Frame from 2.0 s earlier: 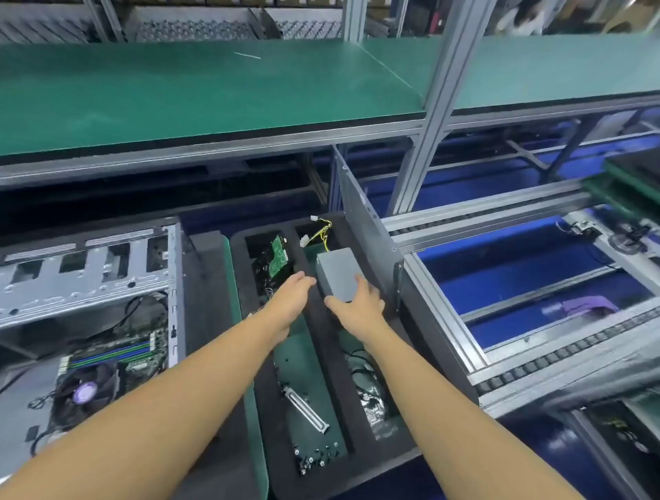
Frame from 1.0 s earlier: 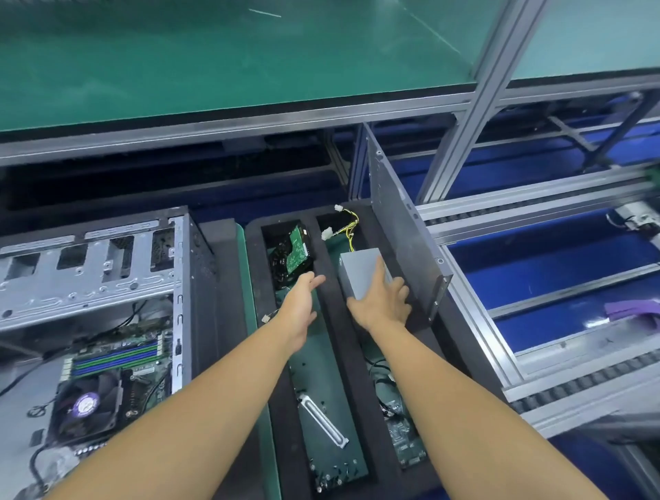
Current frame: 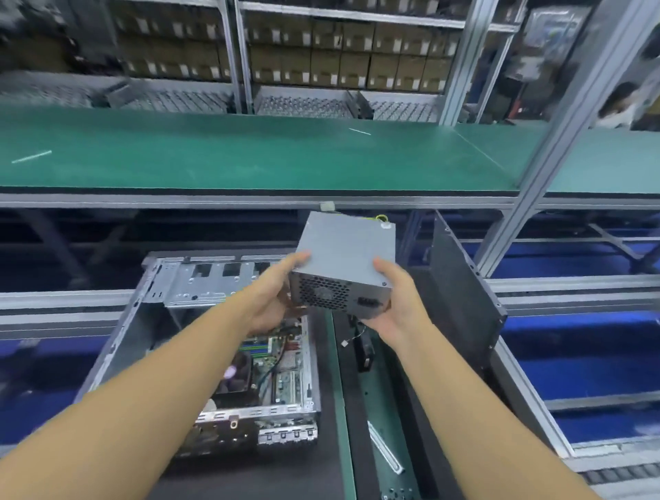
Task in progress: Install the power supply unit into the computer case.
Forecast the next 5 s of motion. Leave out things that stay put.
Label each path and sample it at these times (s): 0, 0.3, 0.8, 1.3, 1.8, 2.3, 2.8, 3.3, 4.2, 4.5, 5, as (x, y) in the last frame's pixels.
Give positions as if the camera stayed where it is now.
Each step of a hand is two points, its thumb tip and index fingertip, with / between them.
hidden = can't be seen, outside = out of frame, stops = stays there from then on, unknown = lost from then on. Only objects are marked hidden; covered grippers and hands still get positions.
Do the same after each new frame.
gray power supply unit: (343, 263) (239, 282) (130, 306) (166, 324) (151, 322) (150, 323) (154, 341) (158, 347) (146, 359) stops
left hand: (309, 255)/(321, 275) (209, 241)/(221, 276) (104, 313)/(126, 304) (143, 329)/(113, 274) (155, 304)/(106, 285) (166, 321)/(102, 305) (179, 344)/(119, 333) (183, 347)/(127, 345) (116, 352)/(121, 359) (115, 352)/(126, 358) (119, 358)/(117, 353)
right hand: (369, 264)/(372, 264) (271, 279)/(260, 292) (149, 329)/(200, 281) (188, 341)/(207, 311) (187, 312)/(198, 279) (192, 334)/(194, 325) (183, 333)/(169, 349) (199, 317)/(191, 332) (131, 344)/(170, 316) (134, 347)/(172, 321) (139, 342)/(165, 319)

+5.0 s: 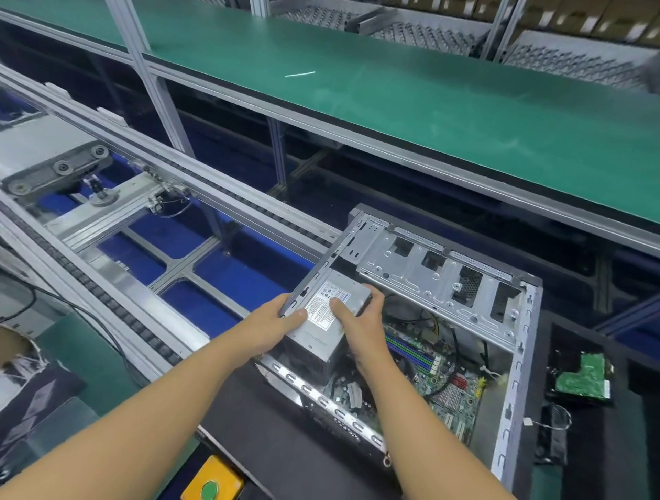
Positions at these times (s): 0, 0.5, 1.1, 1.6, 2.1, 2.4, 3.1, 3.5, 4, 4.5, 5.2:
gray power supply unit: (324, 320) (323, 318) (317, 318) (319, 316) (318, 319) (318, 320) (308, 330) stops
left hand: (309, 308)/(307, 297) (307, 342)/(308, 297) (308, 315)/(309, 297) (318, 306)/(307, 302) (293, 286)/(309, 313) (309, 294)/(316, 304) (302, 292)/(307, 312) (299, 291)/(307, 311) (299, 289)/(302, 308) (293, 288)/(305, 312) (257, 353)/(287, 350)
right hand: (328, 301)/(354, 286) (327, 302)/(355, 289) (320, 298)/(347, 282) (323, 290)/(363, 297) (321, 298)/(352, 293) (318, 294)/(348, 295) (316, 302)/(322, 308) (314, 296)/(314, 314) (316, 301)/(311, 307) (318, 294)/(307, 304) (320, 293)/(311, 307)

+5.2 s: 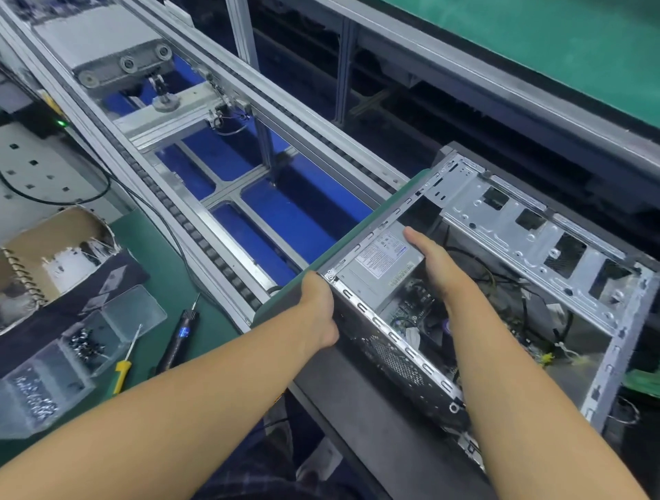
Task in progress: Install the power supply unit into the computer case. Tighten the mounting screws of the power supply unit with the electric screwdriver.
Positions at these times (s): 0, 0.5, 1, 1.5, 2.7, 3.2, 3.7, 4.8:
open computer case: (485, 301) (485, 301) (485, 301) (485, 301) (485, 301) (471, 291) (470, 302) (451, 292)
left hand: (322, 278)/(349, 282) (322, 283)/(349, 283) (313, 277)/(342, 288) (310, 274)/(349, 280) (311, 274)/(335, 280) (316, 266)/(346, 273) (312, 263)/(334, 277) (145, 318)/(172, 317)
right hand: (399, 230)/(382, 244) (400, 231)/(386, 241) (397, 238)/(382, 260) (395, 241)/(378, 257) (391, 238)/(378, 249) (395, 233)/(389, 247) (396, 234)/(411, 239) (177, 327)/(201, 309)

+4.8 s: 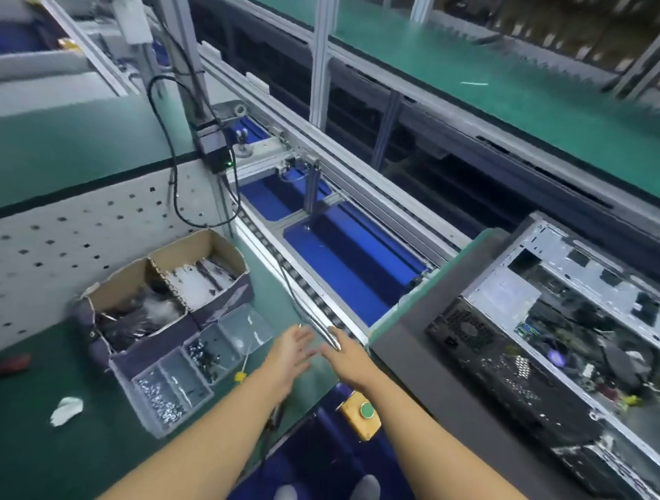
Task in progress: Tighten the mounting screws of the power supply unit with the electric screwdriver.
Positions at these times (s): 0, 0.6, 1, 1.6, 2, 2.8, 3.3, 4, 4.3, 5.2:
black electric screwdriver: (278, 410) (280, 374) (298, 360) (574, 384) outside outside outside outside outside outside
left hand: (300, 329)/(317, 330) (224, 386)/(231, 379) (248, 365)/(258, 358) (437, 311)/(450, 315) (587, 384)/(612, 398) outside outside outside outside outside
right hand: (318, 340)/(325, 328) (262, 383)/(300, 357) (287, 377)/(291, 365) (491, 370)/(505, 350) outside outside outside outside outside outside

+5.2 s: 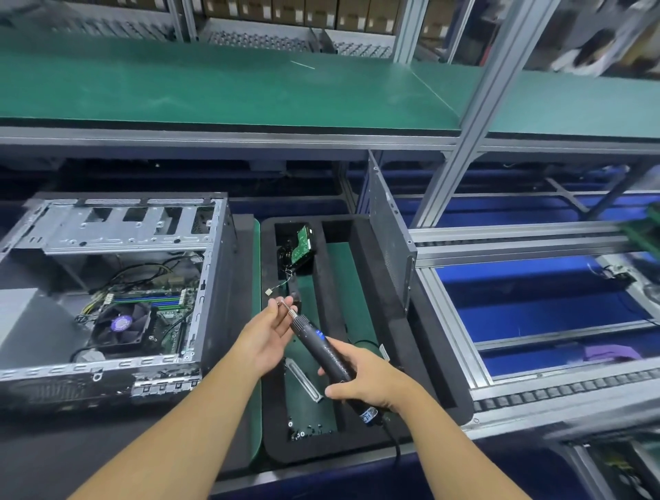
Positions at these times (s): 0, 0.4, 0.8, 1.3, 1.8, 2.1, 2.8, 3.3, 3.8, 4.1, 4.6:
gray power supply unit: (31, 330) (31, 330) (31, 330) (31, 330) (52, 310) (73, 309) (74, 328) (53, 341) (42, 343) stops
black electric screwdriver: (333, 366) (333, 373) (332, 371) (257, 370) (27, 474) outside outside outside outside outside outside
open computer case: (108, 299) (108, 299) (108, 299) (108, 299) (108, 299) (108, 299) (130, 303) (108, 317) stops
small mounting screw: (280, 300) (279, 307) (289, 301) (223, 272) outside outside outside outside outside outside outside
left hand: (276, 299)/(289, 300) (278, 304)/(287, 305) (283, 298)/(293, 294) (231, 268)/(242, 272) outside (1, 321)/(3, 282) (5, 352)/(0, 312) outside/(15, 355) outside/(5, 385) outside/(7, 382) outside/(9, 382)
right hand: (323, 393)/(315, 336) (326, 397)/(314, 344) (319, 398)/(313, 339) (231, 400)/(244, 328) outside/(32, 429) outside outside outside outside outside outside

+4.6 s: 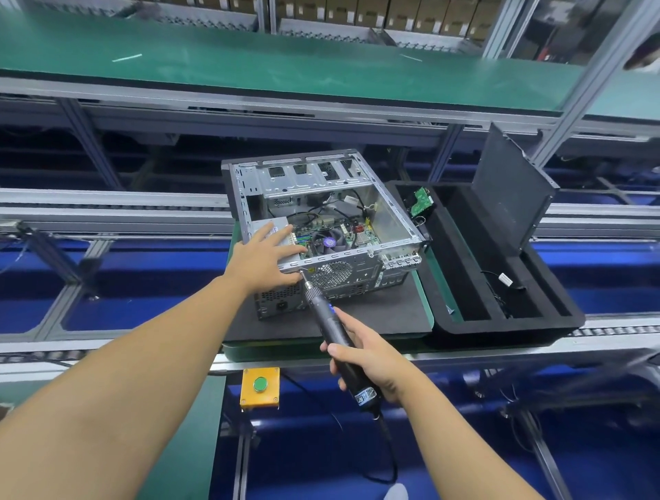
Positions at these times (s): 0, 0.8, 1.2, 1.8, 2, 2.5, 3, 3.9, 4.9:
left hand: (302, 277)/(304, 249) (300, 281)/(303, 252) (296, 239)/(293, 228) (294, 235)/(286, 219) (295, 236)/(287, 219) (303, 241)/(278, 215) (303, 244)/(279, 219) (305, 242)/(279, 222) (301, 237)/(281, 223)

